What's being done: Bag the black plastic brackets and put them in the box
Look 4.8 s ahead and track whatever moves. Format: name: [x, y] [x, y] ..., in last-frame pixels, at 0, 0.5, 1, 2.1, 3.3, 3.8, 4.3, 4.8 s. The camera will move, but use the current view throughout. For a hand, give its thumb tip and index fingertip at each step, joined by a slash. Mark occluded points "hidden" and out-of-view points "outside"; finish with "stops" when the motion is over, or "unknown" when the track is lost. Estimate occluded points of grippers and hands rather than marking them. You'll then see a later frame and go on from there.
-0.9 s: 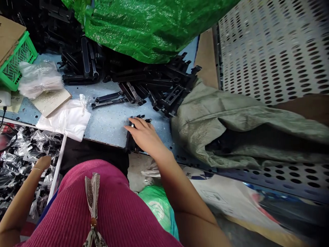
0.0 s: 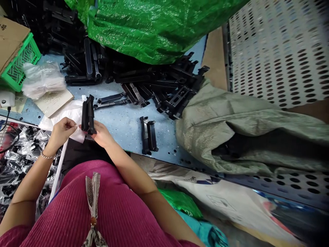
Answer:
black plastic bracket: [88, 115] [88, 130] [91, 133] hidden hidden hidden hidden hidden
black plastic bracket: [149, 135] [149, 135] [149, 135] [147, 134] [87, 131] [38, 150] hidden hidden
clear plastic bag: [77, 128] [80, 122] [80, 121] hidden hidden hidden hidden hidden
clear plastic bag: hidden hidden hidden hidden [80, 123] [40, 147] hidden hidden
left hand: [75, 128]/[75, 128] [77, 138]/[87, 127] [68, 140]/[75, 128] [60, 158]/[58, 161] [78, 141]/[88, 127] [44, 150]/[44, 150] [27, 127]/[24, 129] [74, 144]/[79, 141]
right hand: [88, 120]/[87, 123] [88, 136]/[87, 140] [89, 137]/[82, 140] [148, 140]/[150, 139] [86, 134]/[86, 138] [92, 142]/[88, 140] [90, 142]/[87, 142] [111, 103]/[107, 94]

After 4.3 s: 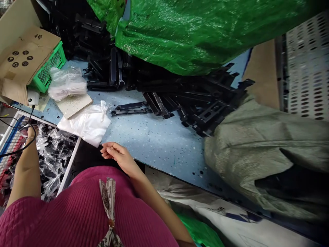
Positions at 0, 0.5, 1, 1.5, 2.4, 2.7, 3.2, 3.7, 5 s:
black plastic bracket: [131, 109] [128, 108] [134, 124] [137, 120] [152, 144] [173, 149] stops
black plastic bracket: [159, 105] [159, 105] [159, 105] [159, 105] [175, 114] [182, 119] [142, 124] [132, 142] [161, 139]
black plastic bracket: hidden hidden hidden hidden [161, 99] [161, 99] [161, 99] [143, 99] [124, 120]
left hand: [45, 123]/[42, 125] [90, 147]/[95, 145] [136, 119]/[133, 123] [135, 114]/[131, 124] [146, 141]/[143, 138] [163, 133]/[156, 125] [149, 119]/[141, 121] [132, 132]/[129, 124] [127, 116]/[123, 114]
right hand: [106, 147]/[102, 147] [131, 110]/[128, 101] [147, 123]/[142, 120] [127, 135]/[128, 140] [191, 124]/[185, 123] [195, 128]/[181, 128] [153, 117]/[148, 123] [145, 105]/[145, 101] [151, 120]/[147, 126]

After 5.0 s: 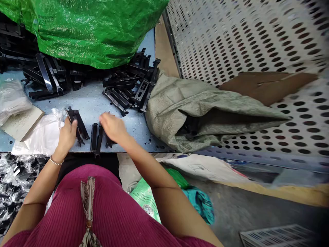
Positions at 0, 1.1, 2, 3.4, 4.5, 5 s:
black plastic bracket: [77, 125] [92, 130] stops
black plastic bracket: [116, 101] [76, 126] hidden [87, 124] stops
black plastic bracket: hidden [120, 82] [88, 128] [79, 136] [55, 155] [9, 206]
clear plastic bag: hidden hidden hidden hidden [46, 144] [21, 178]
left hand: [78, 121]/[77, 118] [75, 112]/[78, 115] [85, 122]/[88, 109] unknown
right hand: [98, 117]/[99, 122] [81, 143]/[87, 143] [94, 123]/[94, 130] [85, 149]/[84, 136] [69, 150]/[62, 163] [68, 161]/[63, 154]

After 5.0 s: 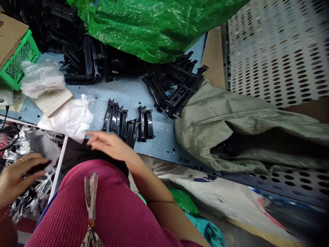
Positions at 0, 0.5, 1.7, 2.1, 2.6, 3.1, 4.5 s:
black plastic bracket: [121, 123] [121, 123] [121, 123] [121, 123] [121, 123] [112, 121] [88, 121]
black plastic bracket: [111, 116] [110, 117] [86, 135] [92, 129] [42, 156] hidden hidden
clear plastic bag: hidden hidden [77, 122] [76, 115] [42, 145] hidden hidden
right hand: [92, 143]/[87, 137] [113, 122]/[117, 121] [86, 137]/[86, 140] [89, 133]/[82, 135] [92, 140]/[86, 134] [115, 124]/[117, 114] [90, 126]/[88, 128]

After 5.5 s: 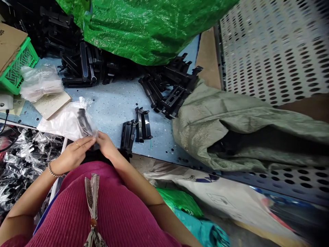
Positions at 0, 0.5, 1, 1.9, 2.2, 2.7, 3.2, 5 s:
black plastic bracket: [143, 124] [143, 124] [143, 124] [143, 124] [143, 124] [143, 124] [138, 124] [81, 123]
black plastic bracket: [127, 138] [127, 138] [113, 131] [95, 119] [87, 135] [19, 163] hidden hidden
black plastic bracket: [86, 126] [20, 168] hidden hidden hidden hidden hidden hidden
clear plastic bag: [85, 122] [18, 162] hidden hidden hidden hidden hidden hidden
clear plastic bag: hidden hidden hidden [76, 126] [77, 124] [18, 157] hidden hidden
left hand: [81, 147]/[93, 136] [37, 166]/[36, 165] unknown
right hand: [88, 136]/[87, 138] [115, 136]/[102, 132] [121, 132]/[114, 128] [95, 133]/[93, 134] [88, 140]/[87, 143] [114, 132]/[110, 125] [140, 131]/[138, 131] [82, 138]/[83, 137]

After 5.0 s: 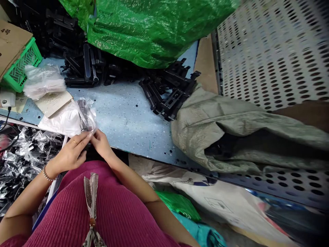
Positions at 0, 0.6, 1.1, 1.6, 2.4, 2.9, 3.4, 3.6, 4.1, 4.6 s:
black plastic bracket: [90, 64] [90, 64] [86, 88] [123, 122] [126, 126] [144, 119] stops
black plastic bracket: hidden hidden hidden [165, 84] [159, 83] [138, 107] [117, 111] [120, 124] [138, 122] [138, 122]
black plastic bracket: hidden hidden hidden hidden hidden [142, 84] [142, 84] [134, 86] [118, 111] [117, 108]
right hand: [83, 136]/[84, 135] [94, 89]/[95, 90] [93, 102]/[88, 109] [129, 110]/[128, 114] [150, 96]/[157, 91] [135, 96]/[132, 106] [123, 111]/[123, 115] [133, 97]/[134, 92] [119, 105]/[120, 104] [118, 120]/[118, 128]

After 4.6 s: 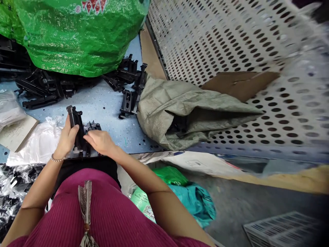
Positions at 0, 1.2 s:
black plastic bracket: [77, 128] [86, 148]
black plastic bracket: [127, 103] [80, 130]
left hand: [75, 124]/[72, 112] [84, 123]/[78, 114]
right hand: [86, 135]/[90, 140] [93, 116]/[91, 129]

